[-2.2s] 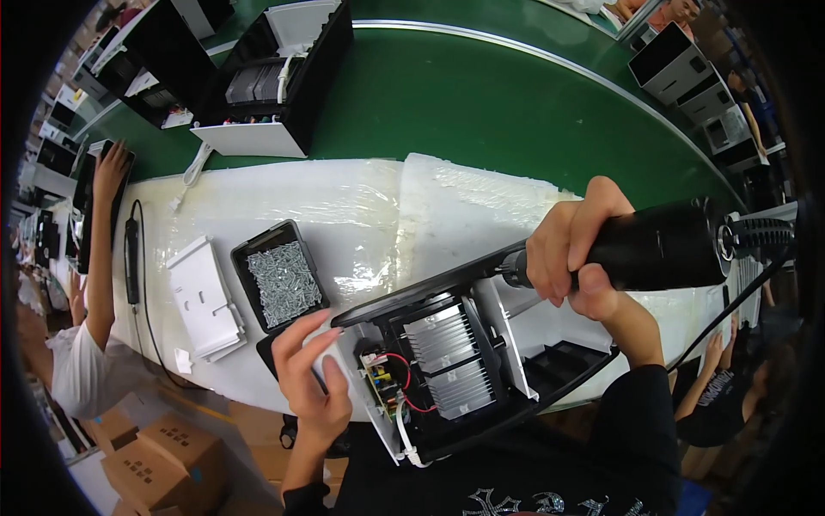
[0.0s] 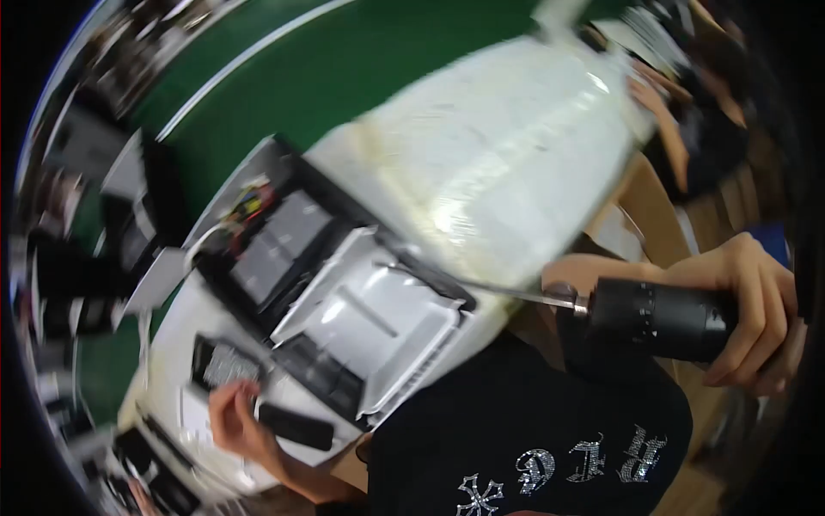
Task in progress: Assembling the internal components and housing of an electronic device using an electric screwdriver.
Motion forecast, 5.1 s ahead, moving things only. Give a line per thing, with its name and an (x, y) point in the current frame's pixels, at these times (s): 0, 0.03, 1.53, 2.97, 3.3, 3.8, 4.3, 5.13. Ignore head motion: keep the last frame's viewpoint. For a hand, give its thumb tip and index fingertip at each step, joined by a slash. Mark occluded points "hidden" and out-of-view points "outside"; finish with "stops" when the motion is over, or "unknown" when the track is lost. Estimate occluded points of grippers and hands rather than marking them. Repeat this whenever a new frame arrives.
black electric screwdriver: (670, 320) (673, 324) (707, 408) hidden (487, 447) (431, 454) (424, 473) (469, 491)
black and white device housing: (335, 284) (335, 284) (335, 284) (335, 284) (346, 266) (346, 269) (344, 269) (340, 265)
left hand: (238, 392)/(235, 387) (240, 399)/(238, 395) (350, 376)/(348, 371) (351, 423)/(330, 362) (409, 399)/(380, 377) (404, 399)/(382, 379) (404, 392)/(381, 378) (259, 364)/(251, 358)
right hand: (765, 380)/(759, 376) (761, 409)/(759, 400) (723, 466)/(735, 446) unknown

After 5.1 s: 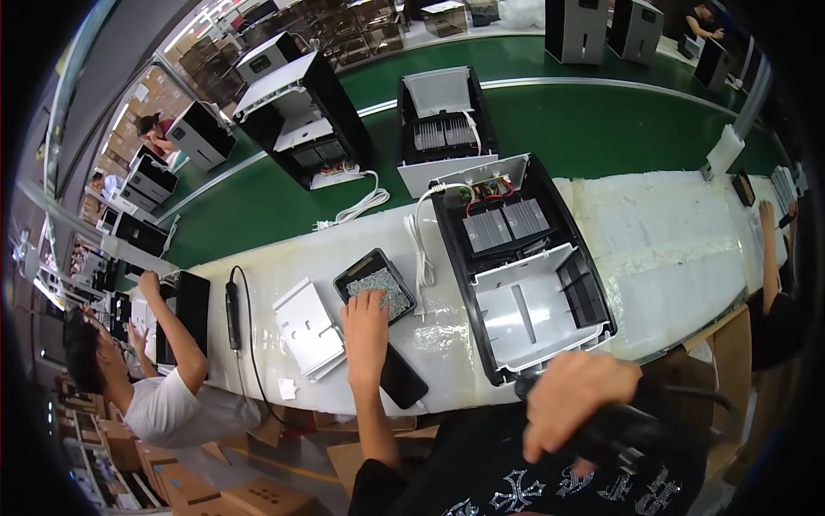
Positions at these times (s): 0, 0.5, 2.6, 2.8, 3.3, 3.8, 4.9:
black electric screwdriver: (608, 428) (693, 366) (739, 374) (726, 333) (734, 329) (711, 317) (697, 325)
left hand: (386, 308)/(383, 299) (385, 301)/(381, 299) (547, 335)/(553, 306) (541, 337)/(546, 309) (540, 337)/(546, 310) unknown
right hand: (568, 468)/(551, 445) (754, 400)/(747, 377) unknown

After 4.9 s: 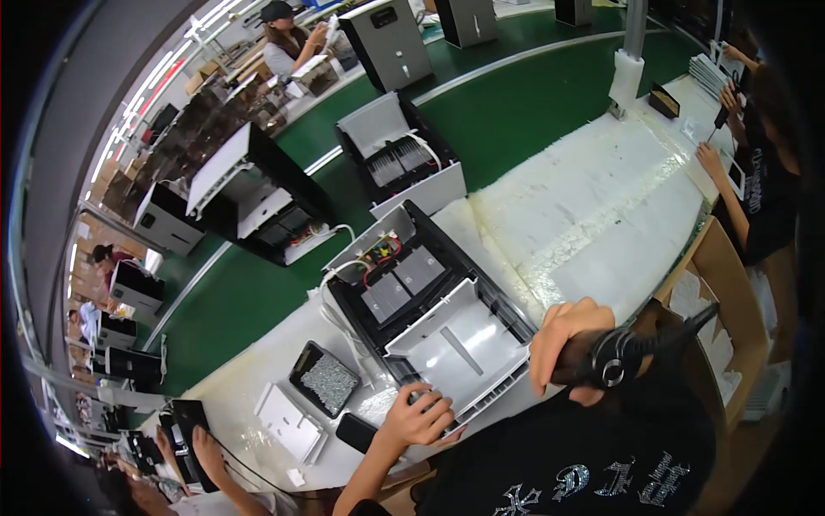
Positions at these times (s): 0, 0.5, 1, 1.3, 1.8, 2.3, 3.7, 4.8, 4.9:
black electric screwdriver: (593, 357) (680, 305) (708, 281) (683, 263) (660, 261) (628, 273) (613, 240) (567, 319) (558, 316)
black and white device housing: (432, 316) (431, 317) (394, 349) (254, 331) (174, 294) (195, 285) (201, 280) stops
black and white device housing: (400, 155) (400, 155) (400, 155) (400, 155) (400, 155) (400, 155) (437, 343) (435, 351) (433, 353)
left hand: (459, 420)/(444, 414) (460, 418)/(446, 410) (352, 424)/(346, 400) (176, 405)/(180, 367) (119, 340)/(122, 323) (142, 311)/(154, 312) (366, 395)/(365, 367) (403, 393)/(383, 350) (403, 407)/(381, 358)
right hand: (556, 403)/(549, 377) (716, 351)/(694, 332) (764, 300)/(759, 301) (747, 276)/(736, 255) (731, 265)/(716, 253) (706, 263)/(687, 247) (665, 163)/(645, 173) (550, 298)/(547, 294) (542, 295)/(540, 290)

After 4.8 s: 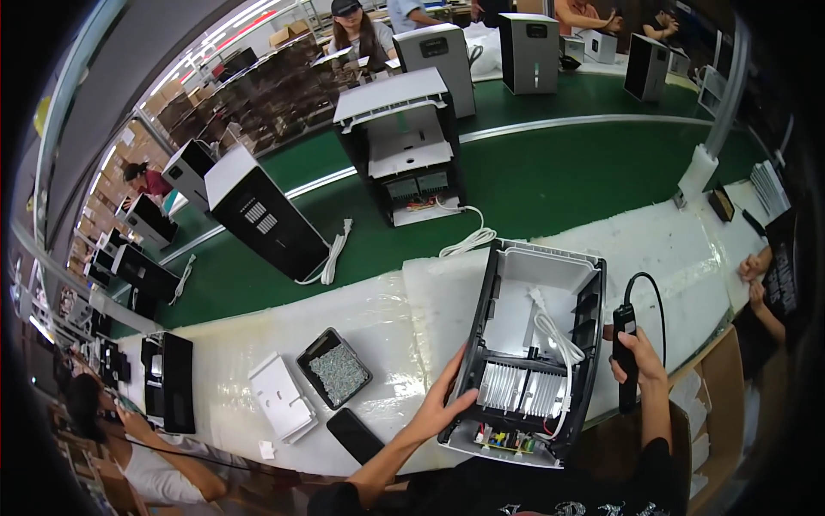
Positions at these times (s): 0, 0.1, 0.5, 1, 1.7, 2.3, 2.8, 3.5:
black electric screwdriver: (625, 355) (621, 350) (564, 286) (564, 277) stops
black and white device housing: (528, 355) (529, 355) (472, 349) (473, 340) stops
bundled white power cord: (554, 333) (554, 333) (554, 333) (554, 333) (500, 345) (619, 394) (610, 374) (606, 370)
left hand: (475, 394)/(463, 347) (472, 408)/(461, 355) (431, 411)/(402, 368) (516, 373)/(506, 363) (523, 436)/(523, 414) (556, 415)/(541, 406) (556, 410)/(542, 403) (417, 380)/(408, 360)
right hand: (621, 332)/(612, 331) (617, 327)/(608, 326) (544, 265)/(545, 262) (567, 312)/(570, 281) (514, 424)/(499, 364) (565, 404)/(558, 401) (569, 393)/(560, 394) (607, 393)/(598, 379)

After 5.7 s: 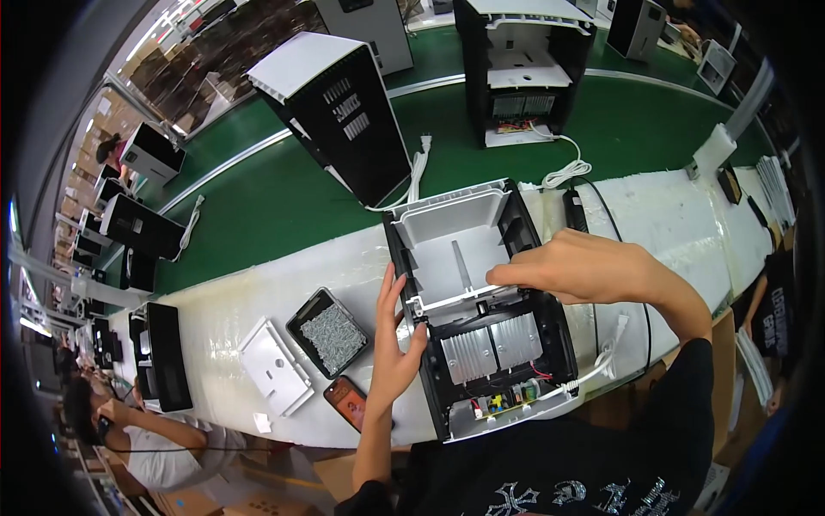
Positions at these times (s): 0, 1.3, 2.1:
black and white device housing: (480, 310) (508, 291) (508, 291)
white plastic divider panel: (467, 299) (499, 285) (499, 285)
left hand: (421, 327)/(403, 277) (341, 328)/(336, 323) (326, 326)/(320, 325)
right hand: (546, 283)/(504, 279) (610, 231)/(605, 208) (613, 222)/(612, 196)

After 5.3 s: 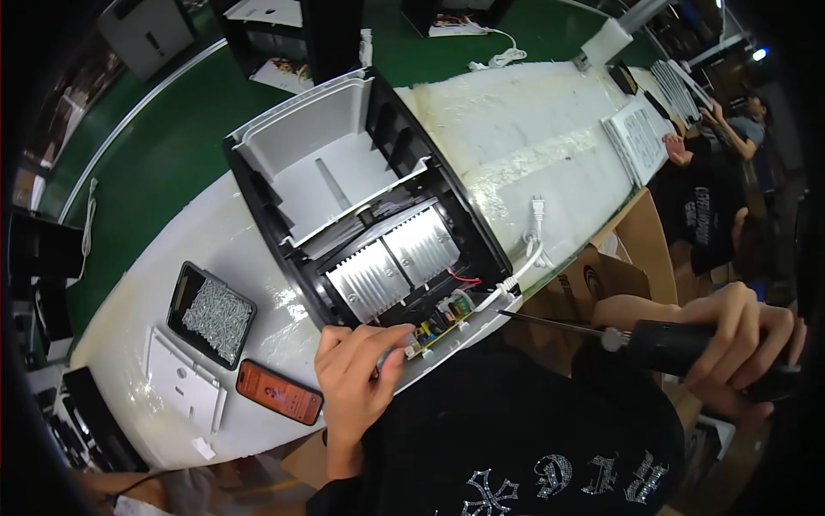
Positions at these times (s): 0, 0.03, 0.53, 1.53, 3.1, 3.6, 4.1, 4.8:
black electric screwdriver: (696, 353) (691, 353) (661, 334) (644, 324) hidden hidden (660, 352) (545, 407)
small silver screw: hidden hidden hidden hidden (381, 391) (393, 380) (430, 356) hidden
left hand: (407, 344)/(406, 331) (406, 343)/(405, 332) (390, 341)/(397, 332) (224, 321)/(221, 319) (369, 391)/(359, 382) (387, 388)/(381, 379) (417, 378)/(391, 325) (423, 388)/(394, 347)
right hand: (767, 405)/(775, 373) (755, 412)/(772, 368) (629, 399)/(675, 323) (602, 382)/(603, 323) unknown

